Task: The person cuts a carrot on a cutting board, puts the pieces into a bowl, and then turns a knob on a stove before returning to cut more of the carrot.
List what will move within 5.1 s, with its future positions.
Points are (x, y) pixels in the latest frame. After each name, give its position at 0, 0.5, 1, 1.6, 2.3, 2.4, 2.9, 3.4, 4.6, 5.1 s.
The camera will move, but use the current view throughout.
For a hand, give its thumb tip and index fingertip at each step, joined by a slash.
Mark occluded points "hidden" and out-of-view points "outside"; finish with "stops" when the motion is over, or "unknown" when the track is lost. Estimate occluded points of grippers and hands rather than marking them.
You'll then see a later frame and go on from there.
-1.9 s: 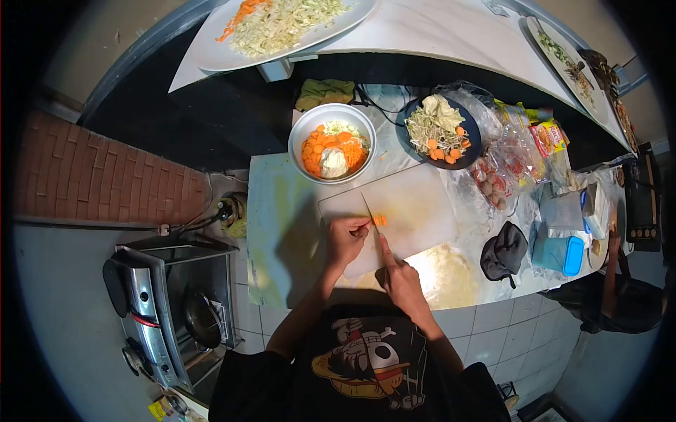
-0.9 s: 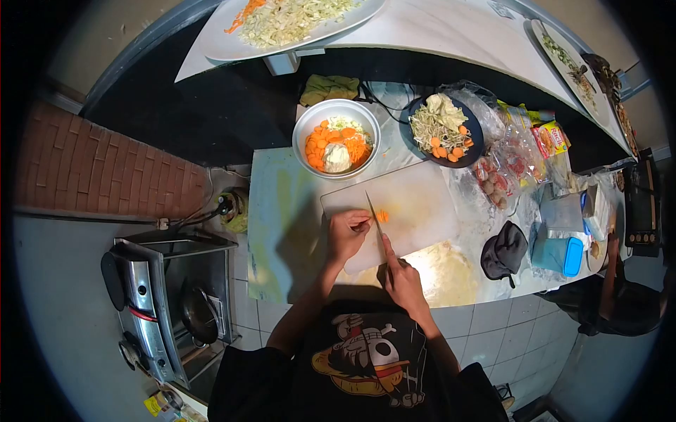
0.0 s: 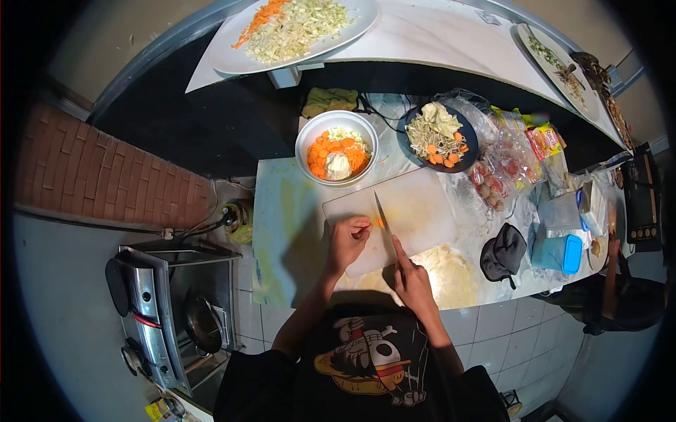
kitchen knife: (388, 229) (385, 233) (389, 235) (382, 236) (395, 233) (398, 233) (395, 236) (390, 240) (380, 167) (382, 170)
small bunch of carrot slices: (380, 223) (380, 223) (380, 223) (380, 223) (380, 223) (380, 223) (381, 222) (383, 222) (321, 135) (321, 135)
left hand: (370, 224)/(368, 216) (372, 226)/(371, 210) (376, 225)/(374, 205) (391, 242)/(380, 219) (363, 218)/(363, 204) (366, 221)/(366, 207) (376, 227)/(372, 210) (382, 227)/(374, 211) (317, 139)/(317, 126) (315, 137)/(318, 124)
right hand: (399, 270)/(398, 234) (402, 269)/(396, 238) (403, 270)/(399, 239) (399, 270)/(397, 239) (408, 264)/(408, 238) (411, 269)/(411, 237) (406, 264)/(405, 240) (403, 263)/(400, 242) (409, 210)/(388, 169) (409, 210)/(392, 175)

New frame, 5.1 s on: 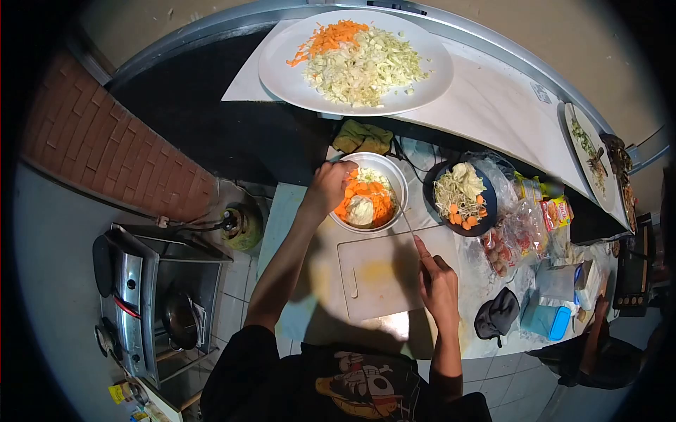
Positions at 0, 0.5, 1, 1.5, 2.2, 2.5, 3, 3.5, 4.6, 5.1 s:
kitchen knife: (409, 227) (409, 231) (413, 238) (419, 240) (409, 284) (402, 290) (397, 286) (412, 283) (406, 280) (403, 213)
carrot stub: hidden hidden hidden hidden (386, 269) (388, 270) (387, 269) (388, 272) (387, 259) (367, 251)
left hand: (345, 175)/(351, 163) (352, 175)/(361, 166) (357, 167)/(365, 162) (357, 164)/(363, 155) (389, 268)/(389, 263) (388, 271)/(390, 265) (386, 271)/(388, 264) (386, 273)/(387, 267) (390, 262)/(390, 253) (363, 248)/(365, 243)
right hand: (426, 270)/(418, 235) (425, 272)/(420, 239) (425, 276)/(425, 246) (430, 280)/(432, 253) (408, 309)/(419, 283) (404, 316)/(413, 289) (400, 321)/(407, 289) (412, 306)/(421, 283) (412, 301)/(414, 280) (418, 265)/(414, 226)

